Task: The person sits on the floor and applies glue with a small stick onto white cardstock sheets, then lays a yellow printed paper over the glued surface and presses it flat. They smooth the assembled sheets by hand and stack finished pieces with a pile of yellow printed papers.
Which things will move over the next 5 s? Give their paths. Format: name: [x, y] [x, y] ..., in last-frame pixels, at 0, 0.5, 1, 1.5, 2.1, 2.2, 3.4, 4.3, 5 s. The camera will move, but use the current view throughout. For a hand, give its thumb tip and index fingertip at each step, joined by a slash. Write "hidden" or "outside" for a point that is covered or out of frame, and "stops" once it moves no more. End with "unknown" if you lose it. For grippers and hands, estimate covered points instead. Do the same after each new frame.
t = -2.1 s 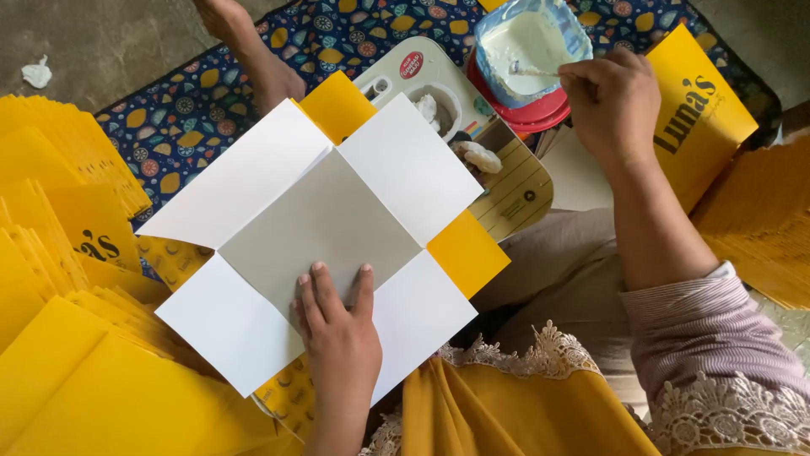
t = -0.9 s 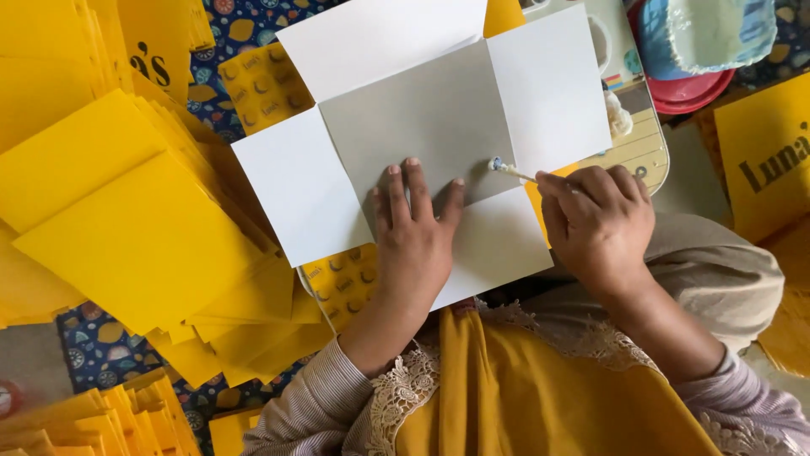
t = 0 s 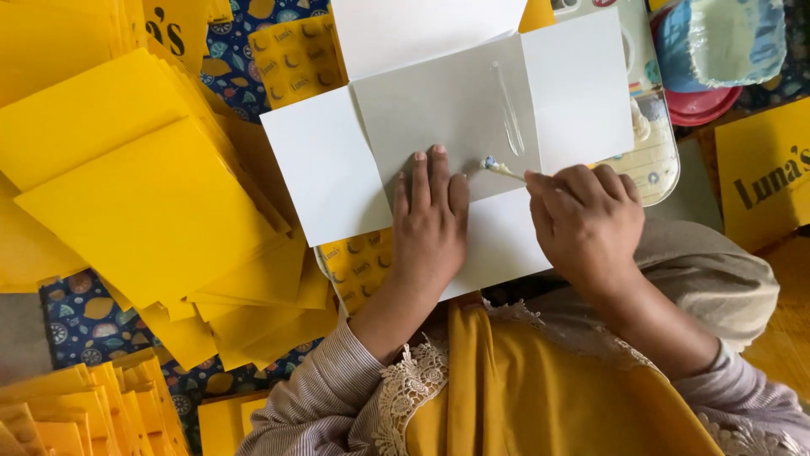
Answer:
small glue applicator stick: [509, 172] [482, 81] [495, 132] [457, 123] [445, 82] [454, 112] [764, 53] [401, 99] [398, 91]
yellow paper bag with white flaps: [445, 127] [439, 129] [449, 121] [447, 119] [449, 122] [452, 118] [458, 121] [428, 104] [437, 103]
left hand: [459, 196]/[462, 177] [460, 203]/[450, 186] [432, 178]/[435, 163] [421, 182]/[408, 132] [427, 178]/[386, 105] [428, 177]/[382, 104] [411, 191]/[372, 110] [416, 163]/[347, 88] [418, 164]/[357, 97]
right hand: [542, 180]/[539, 196] [510, 85]/[511, 89] [537, 134]/[526, 135] [486, 121]/[491, 131] [474, 80]/[471, 82] [482, 118]/[482, 125] [805, 62]/[801, 49] [433, 83]/[431, 102] [426, 73]/[425, 83]

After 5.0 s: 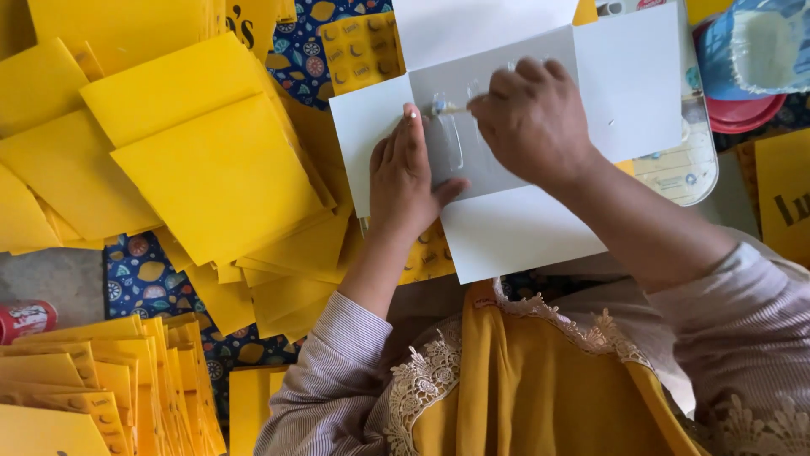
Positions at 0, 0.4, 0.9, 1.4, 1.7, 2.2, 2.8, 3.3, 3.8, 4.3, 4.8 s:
small glue applicator stick: [456, 109] [478, 174] [462, 147] [483, 168] [466, 98] [484, 157] [547, 164] [583, 141] [584, 133] [550, 61] [587, 62]
yellow paper bag with white flaps: [491, 122] [496, 117] [496, 113] [497, 112] [493, 118] [498, 111] [498, 115] [504, 115] [505, 117] [509, 121] [510, 123]
left hand: [465, 178]/[416, 113] [478, 204]/[418, 110] [475, 204]/[409, 111] [479, 197]/[410, 106] [477, 200]/[416, 109] [479, 202]/[416, 109] [475, 203]/[418, 114] [475, 202]/[423, 112] [477, 203]/[420, 111] stops
right hand: [485, 94]/[482, 103] [508, 154]/[505, 164] [493, 132]/[504, 150] [515, 158]/[533, 178] [499, 90]/[506, 106] [516, 153]/[531, 171] [569, 163]/[595, 189] [617, 143]/[613, 141] [620, 134]/[618, 130] [582, 55]/[585, 65] [628, 62]/[619, 63]

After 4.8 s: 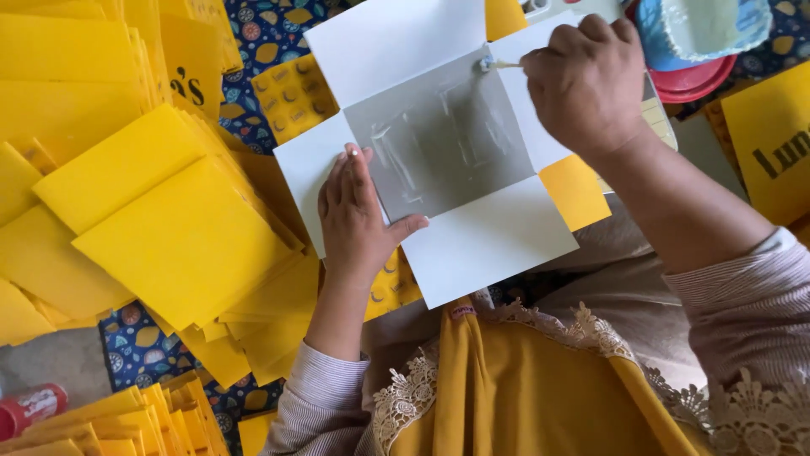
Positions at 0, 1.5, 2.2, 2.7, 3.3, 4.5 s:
small glue applicator stick: [504, 65] [712, 70] stops
left hand: [435, 223]/[353, 149] [425, 228]/[357, 155] [435, 226]/[364, 154] [429, 230]/[361, 152] [436, 236]/[365, 149] [334, 219]/[266, 171]
right hand: [540, 59]/[532, 61] [747, 82]/[780, 44] [571, 121]/[557, 113] [444, 151]/[459, 84] [444, 160]/[431, 109] [450, 160]/[430, 112]

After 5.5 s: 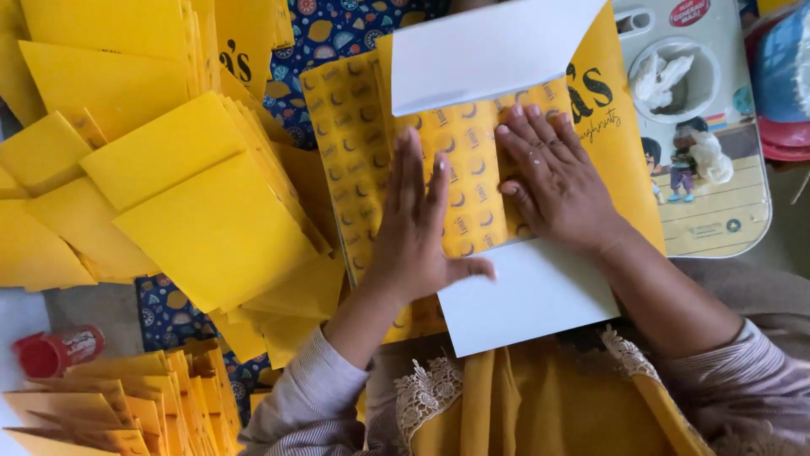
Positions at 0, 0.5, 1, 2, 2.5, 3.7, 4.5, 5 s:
yellow paper bag with white flaps: [494, 171] [490, 173] [483, 178] [480, 184] [496, 181] [492, 175] [495, 177] [498, 171]
left hand: [504, 274]/[443, 152] [391, 258]/[405, 283] [369, 248]/[390, 231] [362, 237]/[370, 207] [353, 267]/[317, 274] [455, 249]/[421, 180] stops
right hand: [500, 189]/[503, 123] [465, 209]/[452, 157] [396, 227]/[395, 194] [408, 209]/[396, 185] [491, 233]/[515, 160] [506, 114]/[515, 102] [485, 98]/[536, 108] [753, 42]/[682, 84]

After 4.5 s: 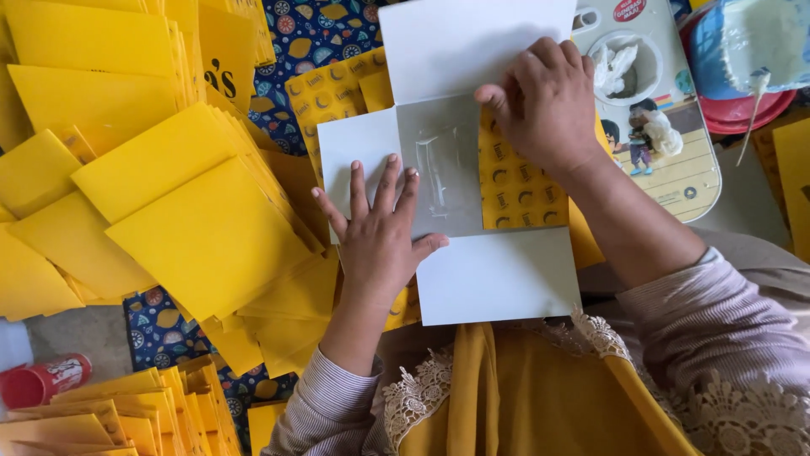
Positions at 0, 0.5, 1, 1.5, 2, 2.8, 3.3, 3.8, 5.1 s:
yellow paper bag with white flaps: [483, 165] [486, 157] [487, 153] [484, 151] [491, 150] [484, 145] [481, 147] [477, 157] [483, 157]
left hand: [450, 238]/[412, 175] [449, 238]/[414, 175] [460, 234]/[412, 171] [467, 240]/[417, 177] [454, 229]/[421, 172] [448, 221]/[413, 172] [446, 226]/[436, 188] [441, 211]/[484, 166] [440, 201]/[474, 167]
right hand: [470, 89]/[518, 96] [710, 21]/[650, 63] [526, 275]/[512, 254] [549, 219]/[543, 203] [541, 209]/[547, 200] [541, 204]/[543, 191] [537, 208]/[534, 196] [529, 213]/[525, 199] [514, 157]/[522, 78]

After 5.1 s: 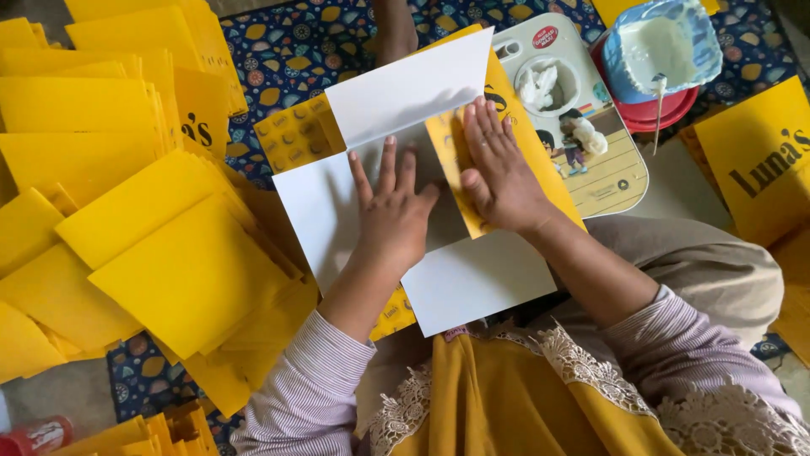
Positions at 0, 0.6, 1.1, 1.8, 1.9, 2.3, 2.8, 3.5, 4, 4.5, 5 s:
small glue applicator stick: [659, 114] [659, 114] [659, 114] [659, 114] [659, 114] [659, 114] [659, 114] [659, 114] [669, 116] [678, 117] [697, 109]
yellow paper bag with white flaps: [440, 180] [432, 182] [432, 185] [428, 186] [426, 187] [426, 187] [430, 180] [432, 179] [438, 191] [444, 193] [442, 198]
left hand: [408, 225]/[436, 190] [421, 215]/[429, 185] [338, 244]/[288, 210] [437, 225]/[401, 161] [440, 221]/[402, 162] [436, 200]/[406, 160] [450, 196]/[423, 146] [442, 200]/[422, 145] [459, 203]/[430, 144] [464, 223]/[429, 163] [457, 205]/[427, 165]
right hand: [465, 176]/[464, 108] [424, 212]/[438, 128] [417, 216]/[428, 137] [441, 216]/[440, 129] [435, 221]/[437, 132] [413, 220]/[425, 141] [437, 206]/[452, 116] [427, 192]/[450, 118] [642, 117]/[649, 121] [671, 139]/[674, 153] [698, 139]/[703, 143]

